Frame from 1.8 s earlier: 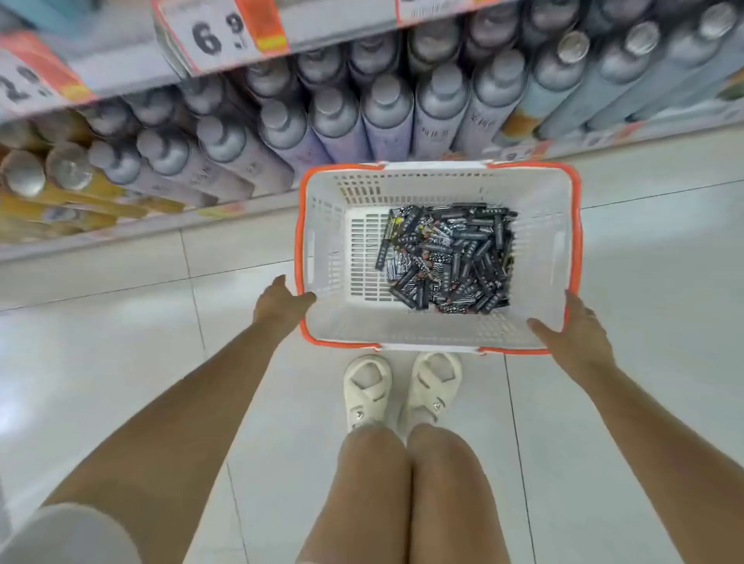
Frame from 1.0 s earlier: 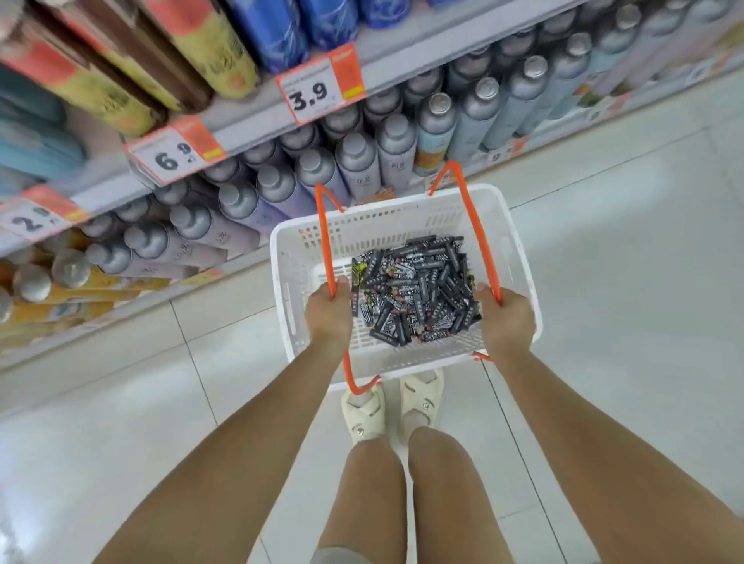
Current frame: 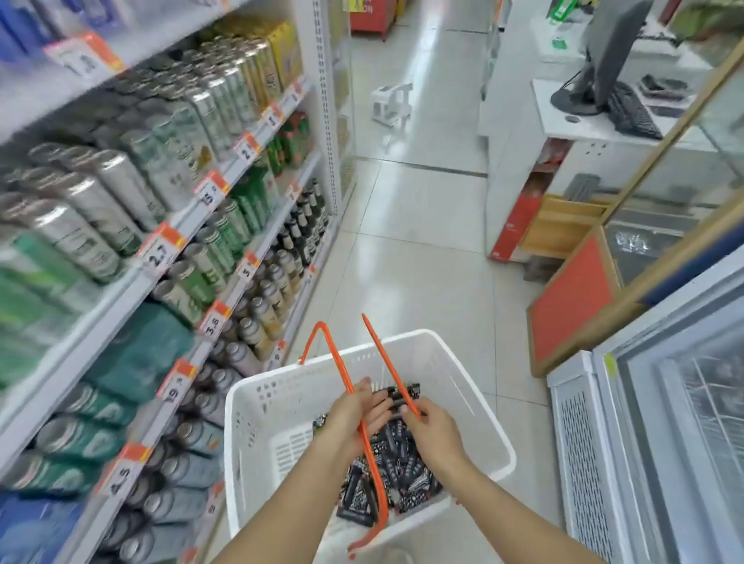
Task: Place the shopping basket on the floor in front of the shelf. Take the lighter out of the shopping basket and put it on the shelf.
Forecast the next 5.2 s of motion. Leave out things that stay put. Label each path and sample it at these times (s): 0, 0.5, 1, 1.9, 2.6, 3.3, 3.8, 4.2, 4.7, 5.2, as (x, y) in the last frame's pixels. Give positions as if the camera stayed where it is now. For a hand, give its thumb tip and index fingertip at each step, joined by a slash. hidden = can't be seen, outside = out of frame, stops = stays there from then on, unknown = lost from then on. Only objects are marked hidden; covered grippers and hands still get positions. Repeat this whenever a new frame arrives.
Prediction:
white shopping basket with orange handles: (366, 436) (420, 276) (436, 178) (441, 83) (440, 87) (443, 118) (447, 131) stops
left hand: (372, 390)/(372, 382) (458, 190)/(463, 188) (474, 100)/(476, 98) (457, 18)/(458, 18) (443, 27)/(448, 28) (451, 65)/(453, 67) (455, 80)/(457, 81) (453, 83)/(455, 86) (448, 59)/(450, 63) (395, 59)/(395, 61)
right hand: (403, 407)/(400, 418) (461, 199)/(459, 211) (471, 107)/(472, 108) (463, 28)/(462, 30) (455, 38)/(454, 44) (450, 83)/(448, 85) (451, 98)/(449, 100) (449, 102)/(448, 106) (453, 76)/(453, 81) (420, 56)/(419, 60)

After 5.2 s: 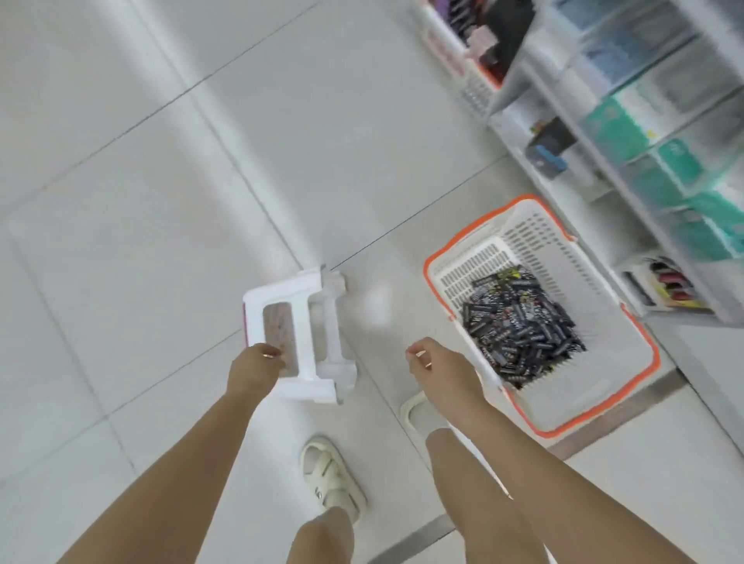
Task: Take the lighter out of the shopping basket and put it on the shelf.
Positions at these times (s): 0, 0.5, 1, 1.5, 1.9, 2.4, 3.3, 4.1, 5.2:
white stool with red seat: (299, 335) (288, 338) (309, 332) (333, 355) (348, 324) (429, 299) hidden hidden hidden
left hand: (278, 364)/(282, 357) (236, 392)/(232, 378) (233, 366)/(234, 367) (318, 371)/(312, 343) (354, 320)/(354, 302) (493, 236)/(493, 240) (518, 289)/(512, 289) (513, 313)/(537, 309) (501, 316)/(529, 313)
right hand: (410, 353)/(408, 354) (267, 362)/(271, 356) (297, 335)/(289, 337) (375, 343)/(365, 348) (419, 325)/(412, 327) (536, 311)/(523, 308) (534, 345)/(522, 349) (518, 345)/(530, 351) (532, 345)/(543, 349)

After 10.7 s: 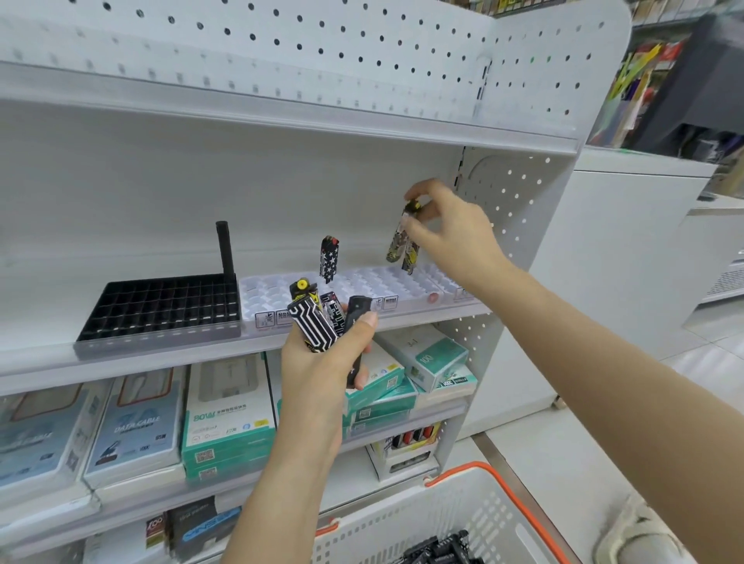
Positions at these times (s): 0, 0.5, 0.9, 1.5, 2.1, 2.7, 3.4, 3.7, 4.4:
bunch of patterned lighters: (328, 319) (312, 320) (305, 319) (313, 320) (273, 313) (32, 323) (39, 333) (101, 335) (167, 329)
black lighter with white lettering: (357, 331) (343, 333) (335, 333) (345, 342) (343, 297) (172, 232) (208, 253) stops
left hand: (372, 317)/(355, 320) (360, 318)/(344, 319) (351, 317)/(339, 312) (355, 322)/(350, 318) (326, 317)/(314, 308) (118, 319)/(98, 309) (121, 331)/(100, 318) (161, 328)/(170, 305) (233, 333)/(236, 319)
right hand: (405, 219)/(405, 199) (398, 225)/(398, 210) (392, 221)/(392, 204) (398, 226)/(397, 212) (355, 263)/(343, 252) (170, 210)/(169, 189) (199, 233)/(205, 219) (166, 223)/(169, 241) (270, 285)/(250, 272)

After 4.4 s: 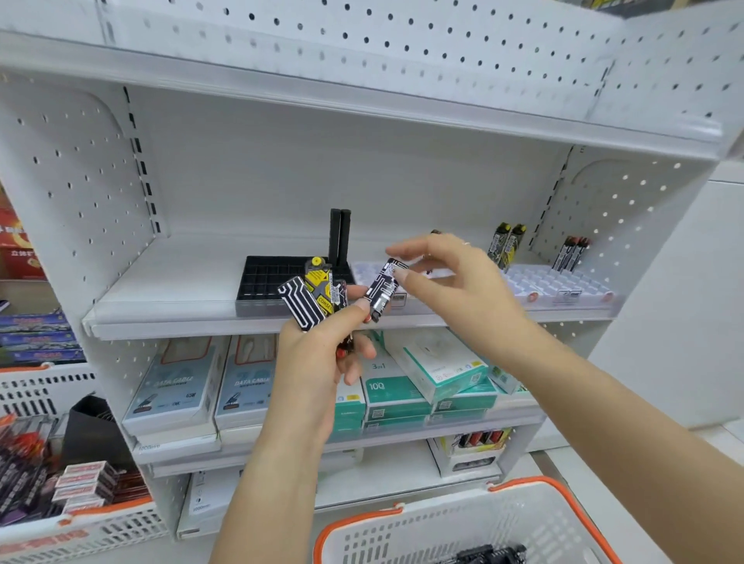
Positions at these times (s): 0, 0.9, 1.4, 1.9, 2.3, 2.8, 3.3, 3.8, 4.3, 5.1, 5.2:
bunch of patterned lighters: (313, 297) (422, 304) (365, 283) (349, 283) (348, 285) (350, 288) (341, 284) (342, 286) (330, 286) stops
black-and-white patterned lighter with red button: (385, 287) (533, 262) (422, 223) (416, 243) stops
black spotted lighter with red button: hidden hidden hidden hidden hidden hidden (412, 280) (411, 293) (426, 231) (395, 250) (396, 249)
left hand: (365, 307)/(369, 294) (470, 310)/(467, 306) (411, 290)/(410, 287) (398, 293)/(396, 289) (398, 294)/(397, 288) (398, 294)/(404, 287) (393, 282)/(404, 270) (397, 289)/(397, 286) (377, 290)/(381, 294) stops
right hand: (399, 267)/(383, 254) (520, 275)/(521, 241) (413, 212)/(431, 201) (403, 227)/(421, 218) (401, 227)/(420, 222) (410, 206)/(412, 212) (419, 248)/(412, 262) (435, 286)/(400, 264) (421, 228)/(410, 200) (385, 231)/(401, 226) (386, 234)/(402, 229)

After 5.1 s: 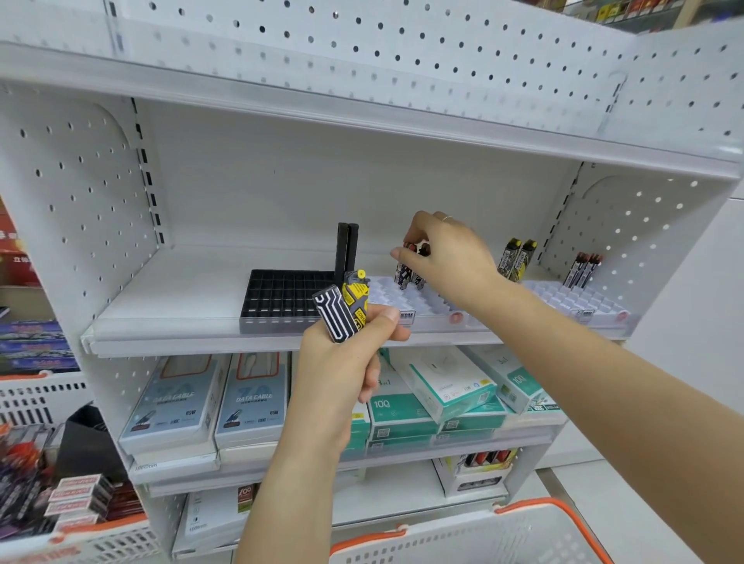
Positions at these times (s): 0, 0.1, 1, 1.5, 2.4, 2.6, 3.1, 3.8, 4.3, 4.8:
yellow and black lighter: hidden hidden (535, 249) (491, 263) (494, 262) (494, 262) (494, 262) (494, 262) (494, 262) hidden
black-and-white striped lighter with red button: hidden hidden (426, 331) (414, 324) (455, 310) (478, 323) (534, 338) (564, 269) (580, 278) hidden
left hand: (388, 312)/(393, 320) (385, 310)/(391, 319) (478, 371)/(502, 346) (471, 344)/(477, 325) (451, 312)/(455, 299) (477, 318)/(484, 307) (527, 322)/(491, 321) (463, 345)/(447, 315) (462, 349)/(453, 310) outside
right hand: (394, 245)/(411, 240) (395, 249)/(411, 244) (535, 225)/(534, 217) (492, 234)/(495, 227) (480, 307)/(453, 326) (495, 320)/(488, 298) (547, 327)/(529, 290) (564, 255)/(567, 245) (606, 289)/(605, 265) outside

